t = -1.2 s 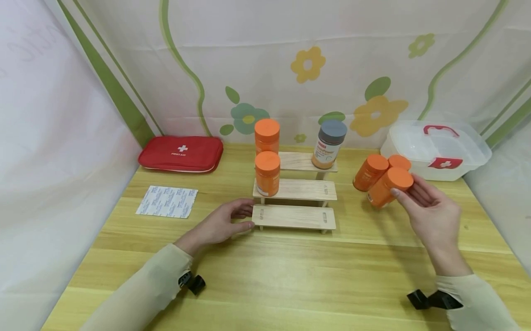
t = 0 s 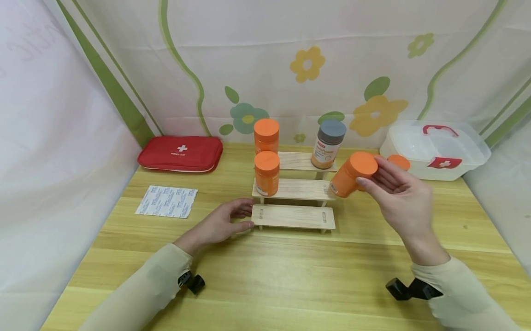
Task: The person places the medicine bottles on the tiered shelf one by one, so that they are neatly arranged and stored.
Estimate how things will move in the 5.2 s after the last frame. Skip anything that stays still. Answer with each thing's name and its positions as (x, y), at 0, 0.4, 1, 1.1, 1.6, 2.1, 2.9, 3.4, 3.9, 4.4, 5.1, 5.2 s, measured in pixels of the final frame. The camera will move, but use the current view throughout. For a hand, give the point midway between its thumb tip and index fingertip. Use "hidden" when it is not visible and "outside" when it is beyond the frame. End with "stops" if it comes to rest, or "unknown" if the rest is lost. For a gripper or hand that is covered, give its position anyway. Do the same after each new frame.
orange medicine bottle: (353, 175) (336, 174) (329, 175) stops
orange medicine bottle: (398, 163) (398, 163) (398, 163) (398, 163) (398, 163) (398, 163) (398, 163) (398, 163) (392, 170) (392, 170) (396, 174) (399, 175)
right hand: (369, 171) (351, 168) (339, 167) (339, 168) (337, 169) (360, 171) (412, 173) (409, 169) (403, 165) (404, 164) (411, 169) (414, 171)

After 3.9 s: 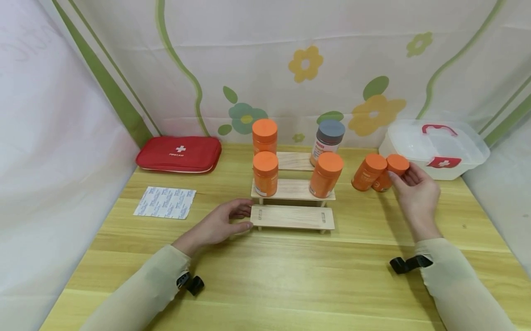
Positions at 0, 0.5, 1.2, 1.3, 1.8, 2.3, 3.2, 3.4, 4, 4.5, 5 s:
orange medicine bottle: (391, 172) (391, 172) (395, 176) (398, 177) (406, 185) (395, 192) (349, 203) (331, 207) (293, 205) (271, 204) (264, 204)
right hand: (402, 164) (403, 164) (410, 169) (413, 170) (423, 181) (414, 189) (368, 202) (348, 206) (305, 204) (277, 202) (270, 202)

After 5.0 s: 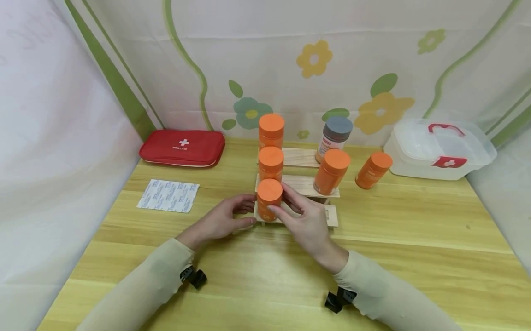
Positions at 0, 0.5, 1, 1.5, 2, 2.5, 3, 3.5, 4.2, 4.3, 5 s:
right hand: (274, 197) (274, 200) (282, 202) (309, 205) (350, 207) (379, 193) (390, 181) (392, 170) (388, 163) stops

